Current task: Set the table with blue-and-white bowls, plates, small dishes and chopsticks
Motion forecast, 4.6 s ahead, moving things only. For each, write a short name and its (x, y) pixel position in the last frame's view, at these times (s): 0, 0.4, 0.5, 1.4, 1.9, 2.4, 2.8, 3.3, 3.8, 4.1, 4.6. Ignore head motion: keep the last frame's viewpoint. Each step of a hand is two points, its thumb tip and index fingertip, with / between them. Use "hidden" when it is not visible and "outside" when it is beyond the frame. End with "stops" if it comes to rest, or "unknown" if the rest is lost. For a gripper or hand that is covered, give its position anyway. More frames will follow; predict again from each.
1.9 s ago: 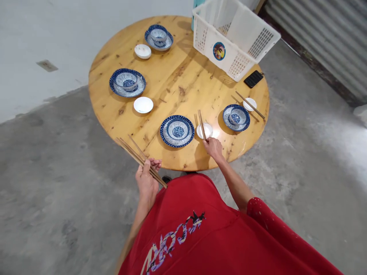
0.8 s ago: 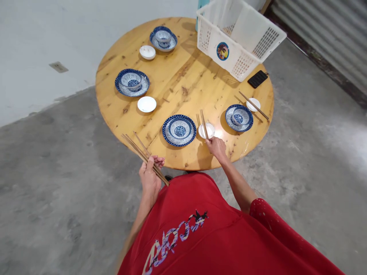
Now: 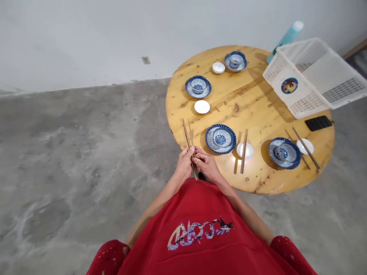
pair of wooden chopsticks: hidden (170, 151) (160, 151) (134, 127) (134, 84) (149, 77) (163, 72) (173, 79) (193, 98) (198, 97) (197, 100)
wooden chopsticks: (190, 148) (172, 148) (162, 149) (138, 130) (138, 92) (151, 82) (166, 76) (173, 78) (157, 71) (157, 71) (158, 74)
left hand: (196, 146)/(197, 149) (176, 146)/(181, 148) (168, 147)/(174, 148) (142, 128)/(149, 130) (144, 91)/(150, 99) (156, 83)/(160, 91) (168, 81)/(167, 87) (172, 81)/(171, 87) (159, 74)/(163, 80) (158, 74)/(161, 79) (159, 76)/(163, 81)
right hand: (192, 158)/(195, 165) (176, 160)/(179, 165) (168, 161)/(171, 166) (144, 141)/(150, 148) (140, 104)/(142, 114) (150, 100)/(151, 105) (159, 95)/(162, 101) (166, 96)/(167, 102) (191, 106)/(192, 111) (195, 105)/(198, 109) (195, 107)/(199, 111)

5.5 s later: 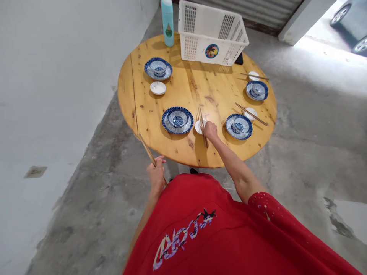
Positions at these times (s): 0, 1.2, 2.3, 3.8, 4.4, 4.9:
wooden chopsticks: (153, 159) (151, 159) (154, 154) (103, 133) (115, 102) (116, 84)
left hand: (162, 159)/(164, 158) (160, 159)/(163, 158) (157, 149)/(164, 148) (99, 132)/(107, 133) (110, 101)/(115, 106) (111, 77)/(114, 84)
right hand: (202, 127)/(206, 127) (202, 128)/(204, 128) (166, 161)/(167, 164) (108, 146)/(111, 149) (111, 116)/(113, 119) (109, 93)/(110, 96)

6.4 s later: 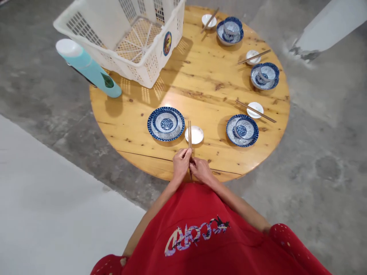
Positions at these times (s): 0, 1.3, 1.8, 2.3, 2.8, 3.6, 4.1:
wooden chopsticks: (190, 148) (190, 132) (190, 132) (190, 133) stops
left hand: (191, 150)/(193, 155) (166, 151)/(172, 150) stops
right hand: (191, 164)/(190, 166) (193, 140)/(196, 141) (192, 140)/(196, 141) (192, 134)/(196, 136) stops

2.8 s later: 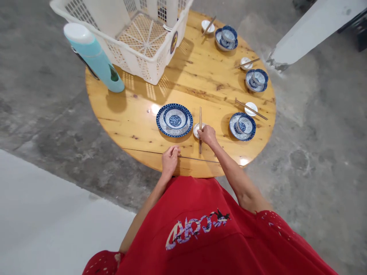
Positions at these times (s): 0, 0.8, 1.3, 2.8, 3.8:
left hand: (177, 148)/(180, 148) (177, 149)/(180, 148) (178, 149)/(181, 148) (164, 156)/(166, 162) (162, 155)/(164, 161)
right hand: (199, 131)/(201, 133) (200, 130)/(201, 132) (200, 130)/(202, 133) (219, 160)/(218, 166) (219, 160)/(218, 165)

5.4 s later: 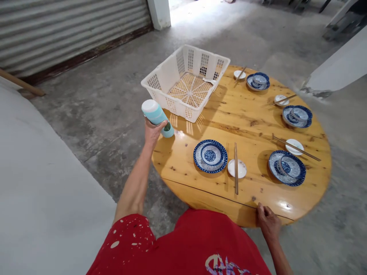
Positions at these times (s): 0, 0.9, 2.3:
turquoise water bottle: (158, 119) (213, 172) (198, 206)
white and turquoise bottle cap: (150, 107) (216, 167) (188, 228)
left hand: (167, 121)/(156, 113) (220, 182)/(215, 167) (208, 219)/(182, 193)
right hand: (260, 204)/(260, 213) (202, 183)/(215, 159) (195, 211)/(202, 189)

